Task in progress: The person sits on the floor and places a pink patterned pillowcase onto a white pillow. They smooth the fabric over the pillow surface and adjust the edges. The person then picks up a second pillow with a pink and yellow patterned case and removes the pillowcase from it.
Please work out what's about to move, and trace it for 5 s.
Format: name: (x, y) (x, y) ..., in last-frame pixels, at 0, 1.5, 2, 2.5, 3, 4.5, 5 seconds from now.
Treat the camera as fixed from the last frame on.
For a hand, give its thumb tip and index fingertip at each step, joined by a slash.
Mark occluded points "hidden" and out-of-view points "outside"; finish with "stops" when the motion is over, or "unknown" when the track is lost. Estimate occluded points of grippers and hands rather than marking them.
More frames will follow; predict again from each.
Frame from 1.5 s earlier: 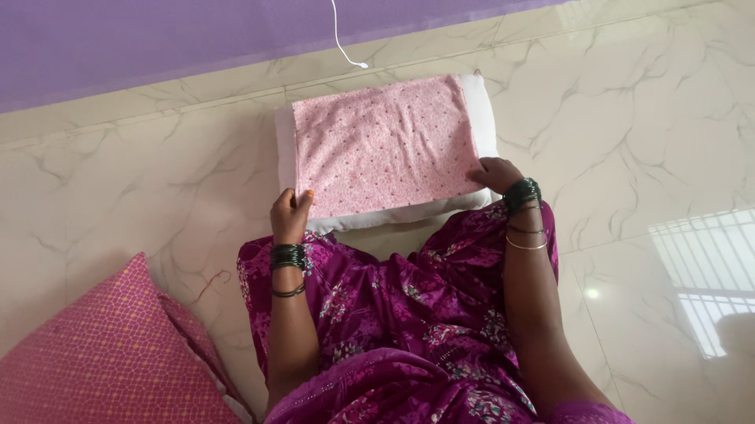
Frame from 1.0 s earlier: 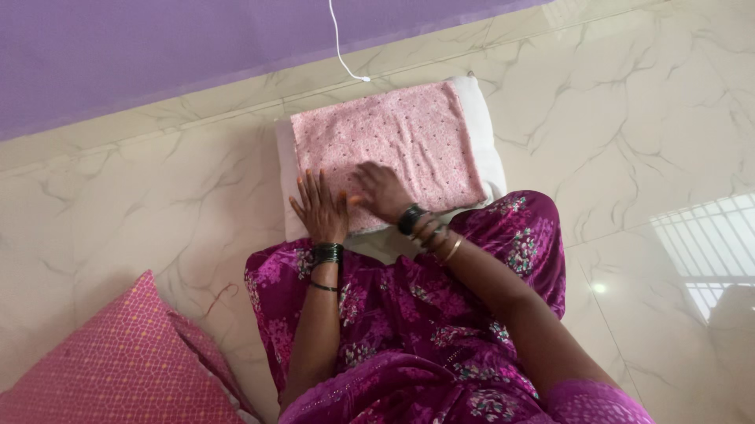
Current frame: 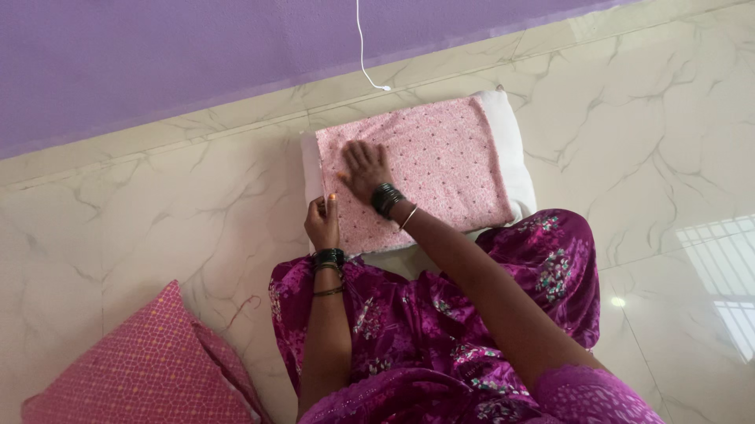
left hand: (332, 197)/(328, 201) (322, 193)/(324, 205) (326, 192)/(326, 198) (330, 187)/(331, 198) (336, 190)/(334, 202) (329, 193)/(322, 176) (343, 196)/(338, 177)
right hand: (339, 175)/(346, 148) (381, 191)/(386, 158) (340, 211)/(334, 185) (325, 162)/(325, 137) (380, 147)/(383, 121) (365, 194)/(360, 161) (459, 131)/(477, 110)

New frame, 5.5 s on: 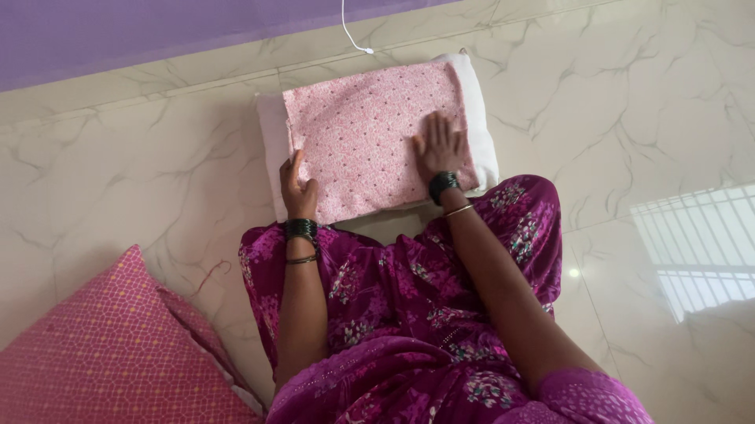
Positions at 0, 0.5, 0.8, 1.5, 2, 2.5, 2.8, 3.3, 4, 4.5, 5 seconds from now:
pink patterned pillowcase: (379, 140) (380, 139) (379, 142) (377, 139) (383, 136) (394, 138) (397, 145) (398, 150) (394, 152) (404, 150) (391, 152)
left hand: (309, 182)/(300, 151) (371, 164)/(401, 159) (298, 167)/(335, 168) (268, 175)/(308, 169) (288, 174)/(281, 168) (323, 175)/(307, 158) (341, 167)/(324, 143) (344, 169)/(326, 146) (303, 164)/(291, 155) (312, 162)/(306, 161) (302, 164)/(285, 150)
right hand: (413, 137)/(432, 114) (437, 130)/(457, 113) (433, 135)/(455, 116) (398, 195)/(393, 186) (457, 140)/(474, 124) (461, 134)/(478, 116) (351, 166)/(347, 138) (434, 97)/(450, 73) (392, 117)/(406, 91) (287, 148)/(287, 122) (455, 90)/(467, 68)

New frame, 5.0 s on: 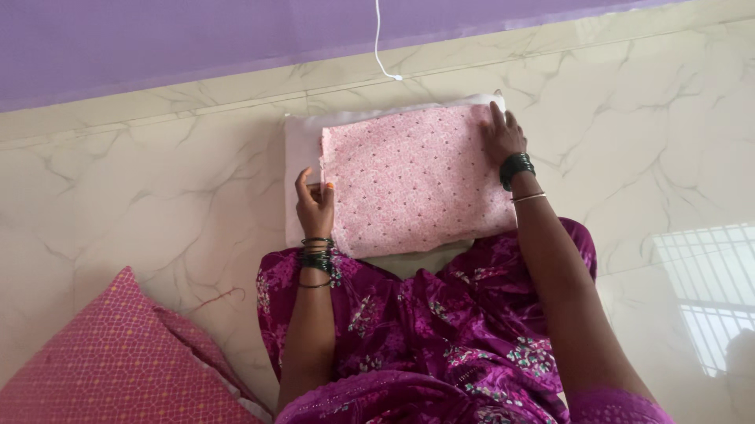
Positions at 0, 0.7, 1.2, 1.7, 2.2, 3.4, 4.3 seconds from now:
left hand: (329, 186)/(315, 173) (351, 154)/(342, 134) (324, 169)/(342, 147) (324, 169)/(346, 146) (355, 166)/(358, 149) (335, 188)/(323, 174) (354, 193)/(336, 174)
right hand: (481, 124)/(494, 103) (424, 141)/(435, 113) (457, 126)/(462, 112) (363, 186)/(369, 158) (456, 152)/(471, 134) (425, 170)/(440, 145) (375, 191)/(377, 162)

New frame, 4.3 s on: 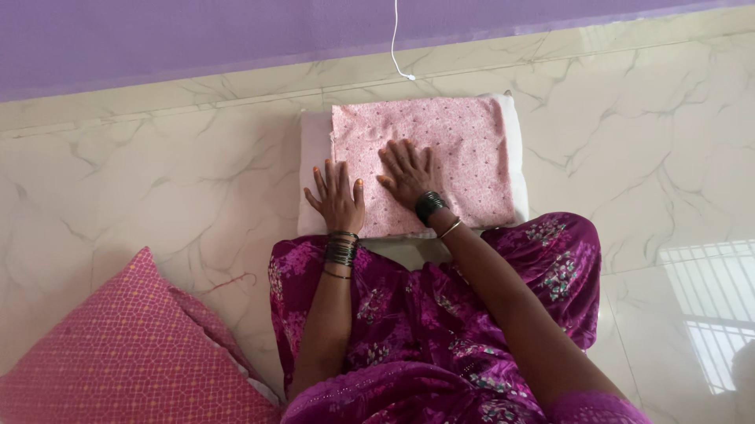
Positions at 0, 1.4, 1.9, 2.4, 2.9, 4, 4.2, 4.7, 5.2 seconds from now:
left hand: (359, 179)/(342, 160) (379, 174)/(359, 149) (380, 175)/(361, 150) (380, 174)/(361, 150) (379, 169)/(361, 144) (378, 172)/(362, 150) (392, 172)/(380, 145) (382, 168)/(364, 143) unknown
right hand: (380, 179)/(383, 150) (412, 136)/(419, 108) (433, 133)/(449, 109) (459, 135)/(479, 114) (450, 140)/(473, 114) (379, 211)/(379, 179) (381, 211)/(379, 183) (398, 147)/(404, 120) (431, 131)/(441, 106)

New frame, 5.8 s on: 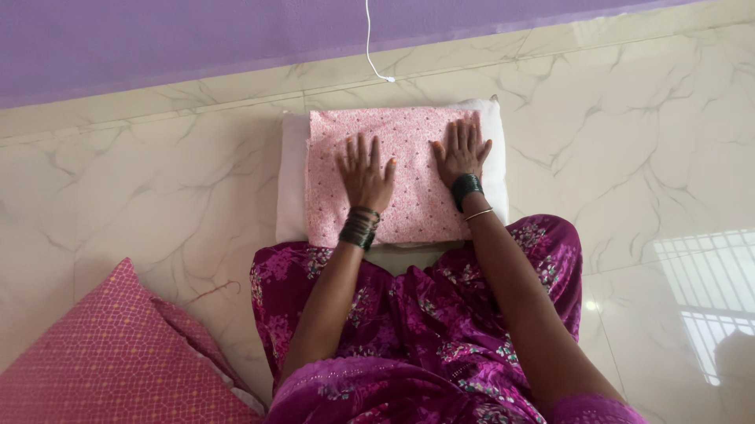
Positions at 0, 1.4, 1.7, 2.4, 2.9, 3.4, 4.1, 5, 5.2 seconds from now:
left hand: (393, 160)/(373, 135) (353, 141)/(333, 124) (353, 142)/(332, 124) (369, 154)/(357, 133) (347, 157)/(327, 139) (349, 186)/(330, 165) (344, 185)/(325, 166) (303, 183)/(290, 163) (323, 180)/(314, 160)
right hand: (434, 143)/(455, 122) (379, 151)/(388, 122) (395, 130)/(408, 106) (388, 161)/(398, 136) (439, 144)/(462, 127) (411, 174)/(430, 150) (369, 200)/(380, 168) (469, 180)/(478, 159) (440, 172)/(455, 151)

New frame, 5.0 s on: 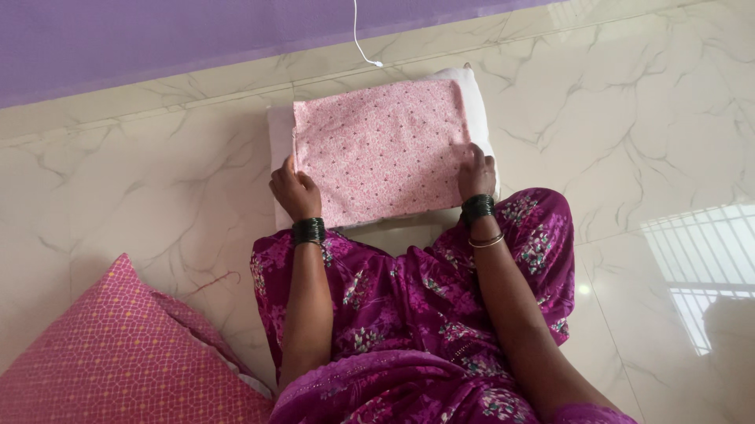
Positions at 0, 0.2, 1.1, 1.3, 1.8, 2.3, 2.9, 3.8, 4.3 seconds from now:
left hand: (300, 174)/(286, 154) (320, 170)/(309, 150) (309, 166)/(306, 158) (307, 165)/(291, 147) (326, 163)/(302, 144) (321, 162)/(298, 145) stops
right hand: (465, 165)/(473, 144) (436, 158)/(450, 136) (358, 122)/(376, 95) (305, 155)/(307, 130) (443, 103)/(457, 82) (364, 182)/(363, 147) (367, 203)/(358, 172) (455, 100)/(451, 89) (350, 169)/(353, 135)

